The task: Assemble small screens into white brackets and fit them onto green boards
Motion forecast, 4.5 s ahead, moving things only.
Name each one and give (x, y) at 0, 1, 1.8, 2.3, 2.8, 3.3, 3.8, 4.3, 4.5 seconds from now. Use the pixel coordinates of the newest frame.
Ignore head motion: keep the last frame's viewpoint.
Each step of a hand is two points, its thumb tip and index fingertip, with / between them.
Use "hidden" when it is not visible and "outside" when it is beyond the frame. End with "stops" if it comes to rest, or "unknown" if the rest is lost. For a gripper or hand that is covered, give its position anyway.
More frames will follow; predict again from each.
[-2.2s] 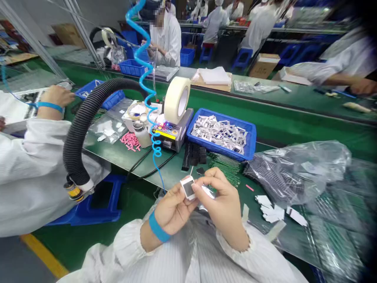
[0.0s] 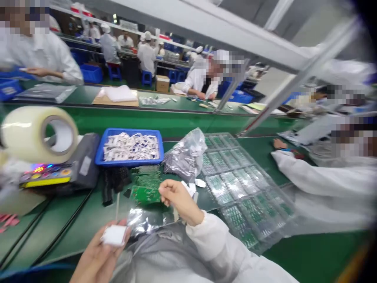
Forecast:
green circuit board: (146, 193) (79, 249) (98, 229) (157, 116) (159, 122) (162, 128) (166, 136) stops
white plastic bracket: hidden hidden hidden hidden hidden hidden (102, 233) (66, 269) outside
right hand: (157, 188)/(160, 194) (112, 226)/(133, 229) (122, 231)/(115, 226) (161, 128)/(162, 126) (162, 131)/(163, 128) (150, 141)/(152, 143) (115, 227)/(108, 225) (124, 195)/(128, 191) (123, 196)/(125, 193)

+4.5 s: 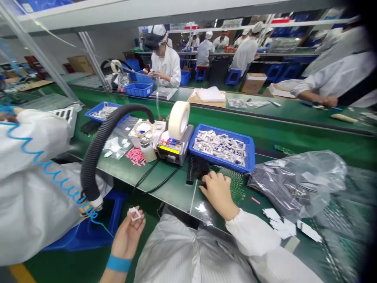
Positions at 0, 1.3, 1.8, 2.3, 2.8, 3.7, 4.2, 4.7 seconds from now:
white plastic bracket: (135, 214) (204, 243) (219, 249) (217, 246) (193, 211) (198, 228) (215, 244) (214, 242)
small dark screen: hidden (213, 225) (220, 226) (216, 225) (198, 203) (213, 222) stops
left hand: (133, 211)/(136, 206) (199, 235)/(216, 238) (218, 247)/(228, 241) (216, 248)/(226, 241) (191, 207)/(201, 207) (192, 217)/(211, 227) (215, 250)/(227, 237) (216, 250)/(227, 237)
right hand: (203, 186)/(205, 185) (215, 219)/(213, 219) (232, 215)/(232, 222) (227, 214)/(226, 222) (217, 215)/(218, 224) (226, 238)/(217, 209) (222, 207)/(222, 213) (218, 209)/(220, 215)

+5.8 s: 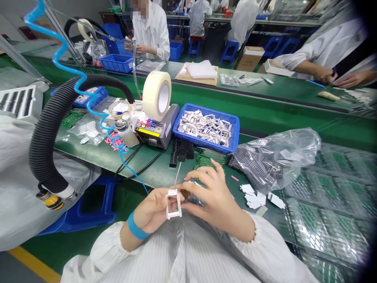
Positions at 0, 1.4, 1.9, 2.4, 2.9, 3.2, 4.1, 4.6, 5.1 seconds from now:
white plastic bracket: (173, 204) (185, 193) (187, 196) (185, 206) (177, 199) (169, 205) (153, 187) (169, 206) (156, 197)
small dark screen: (185, 194) (185, 193) (187, 196) (185, 206) (177, 199) (169, 205) (153, 187) (169, 205) (156, 197)
white backing sheet: hidden hidden hidden (190, 191) (182, 188) (175, 190) (163, 179) (184, 198) (190, 181)
left hand: (168, 199)/(182, 199) (179, 188)/(190, 183) (180, 194)/(192, 188) (180, 206)/(192, 199) (173, 200)/(183, 192) (165, 205)/(178, 200) (148, 186)/(160, 180) (162, 200)/(180, 197) (147, 198)/(160, 189)
right hand: (181, 197)/(181, 189) (244, 190)/(237, 180) (244, 177)/(238, 177) (191, 184)/(186, 181) (183, 184)/(178, 184) (176, 184)/(172, 182) (184, 186)/(183, 191) (188, 196)/(175, 189) (197, 181)/(183, 172)

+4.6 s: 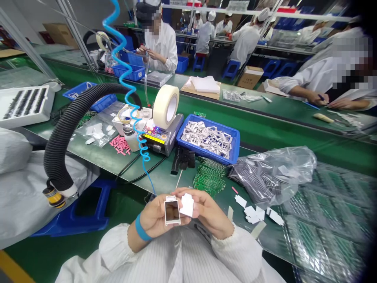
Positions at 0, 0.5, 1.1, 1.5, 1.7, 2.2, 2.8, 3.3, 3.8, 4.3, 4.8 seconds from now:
white plastic bracket: (172, 211) (159, 202) (90, 240) (85, 244) (99, 231) (163, 202) (173, 194) (178, 198) (180, 203) (171, 196) (167, 198)
small dark screen: (172, 211) (159, 202) (90, 240) (85, 243) (99, 231) hidden hidden hidden hidden hidden hidden
white backing sheet: (187, 205) (194, 189) (74, 199) (96, 184) (126, 177) (164, 202) (174, 193) (178, 198) (180, 203) (171, 196) (167, 198)
left hand: (166, 205)/(183, 204) (151, 202)/(164, 194) (74, 243)/(100, 226) (67, 248)/(95, 229) (83, 233)/(105, 218) (160, 207)/(163, 188) (172, 192)/(177, 190) (176, 197)/(180, 189) (176, 200)/(184, 193) (169, 197)/(177, 190) unknown
right hand: (191, 204)/(178, 196) (201, 188)/(187, 180) (77, 191)/(71, 199) (98, 181)/(90, 183) (128, 172)/(115, 169) (169, 208)/(168, 205) (171, 202)/(170, 195) (237, 187)/(236, 190) (198, 201)/(194, 208) (178, 201)/(175, 208) unknown

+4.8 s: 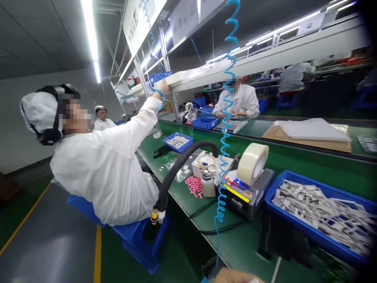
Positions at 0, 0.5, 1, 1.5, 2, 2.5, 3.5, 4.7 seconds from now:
white plastic bracket: outside outside outside outside outside (159, 232) (221, 265) outside
small dark screen: hidden hidden hidden hidden hidden (159, 232) (221, 265) outside
small piece of clear tape: hidden hidden hidden hidden hidden hidden (240, 213) outside

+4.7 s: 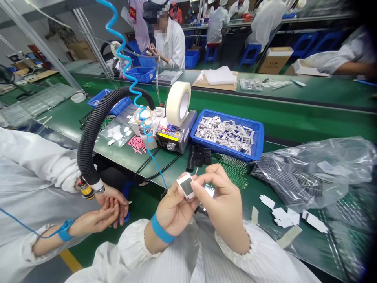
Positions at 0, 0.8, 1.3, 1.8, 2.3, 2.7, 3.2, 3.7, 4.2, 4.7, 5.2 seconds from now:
white plastic bracket: (187, 186) (182, 193) (194, 201) (195, 200) hidden hidden hidden hidden hidden hidden hidden
green circuit board: hidden hidden hidden (235, 191) (205, 193) (194, 194) (205, 181) (277, 113) (272, 120) (315, 117) (315, 117)
white plastic bracket: hidden hidden hidden hidden hidden hidden hidden hidden hidden (218, 137) (226, 142)
left hand: (186, 186)/(186, 176) (181, 192)/(183, 186) (190, 200)/(195, 193) (192, 199)/(198, 189) (201, 208)/(203, 192) (195, 213)/(197, 192) (200, 195)/(201, 180) (184, 188)/(189, 179) (187, 195)/(194, 188) (187, 192)/(195, 188) (191, 185)/(195, 178)
right hand: (194, 180)/(195, 188) (181, 219)/(178, 190) (203, 211)/(201, 205) (236, 192)/(239, 198) (213, 196)/(218, 209) (201, 196)/(213, 209) (203, 200)/(204, 194) (275, 121)/(282, 123) (268, 122)/(275, 127) (214, 138)/(216, 138) (225, 144)/(225, 147)

